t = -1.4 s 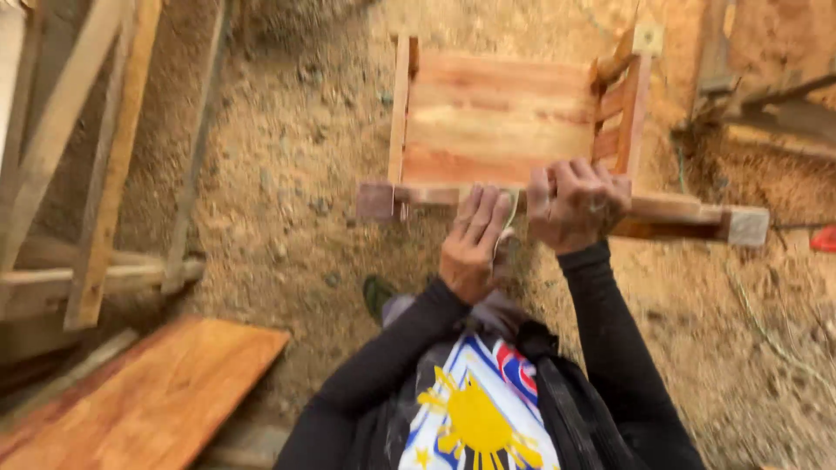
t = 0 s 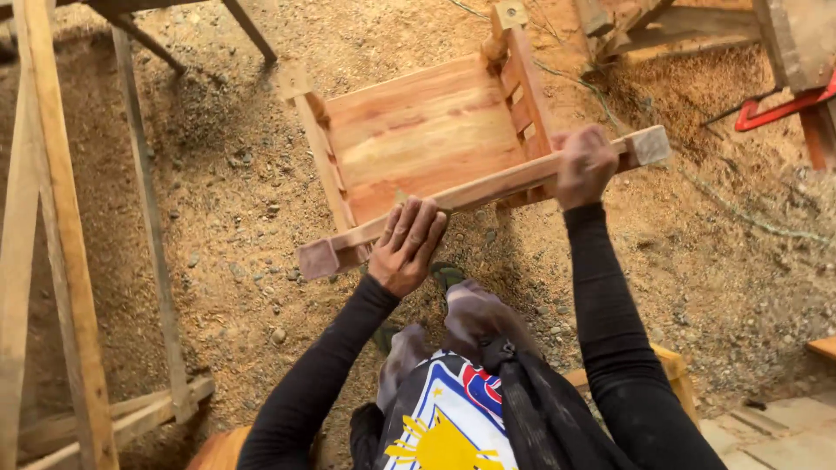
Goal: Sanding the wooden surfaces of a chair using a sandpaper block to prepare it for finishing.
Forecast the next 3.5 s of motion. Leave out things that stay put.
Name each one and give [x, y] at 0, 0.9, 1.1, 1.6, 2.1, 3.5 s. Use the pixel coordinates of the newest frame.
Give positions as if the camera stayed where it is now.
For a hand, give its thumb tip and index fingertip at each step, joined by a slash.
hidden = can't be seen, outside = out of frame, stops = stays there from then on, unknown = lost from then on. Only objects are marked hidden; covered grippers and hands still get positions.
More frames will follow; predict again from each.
light reddish wooden chair: [438, 157] [472, 146] [497, 152] [501, 135] [527, 139] [512, 137]
sandpaper block: [418, 218] [520, 174] [478, 196] [566, 164] [569, 157] [587, 155]
left hand: [440, 234]/[439, 213] [538, 193]/[554, 157] [500, 244]/[507, 188] [580, 186]/[601, 152] [576, 185]/[596, 159] [589, 186]/[590, 162]
right hand: [577, 139]/[560, 143] [581, 120]/[556, 133] [612, 124]/[581, 132] [632, 110]/[621, 128] [645, 113]/[630, 123] [645, 117]/[629, 131]

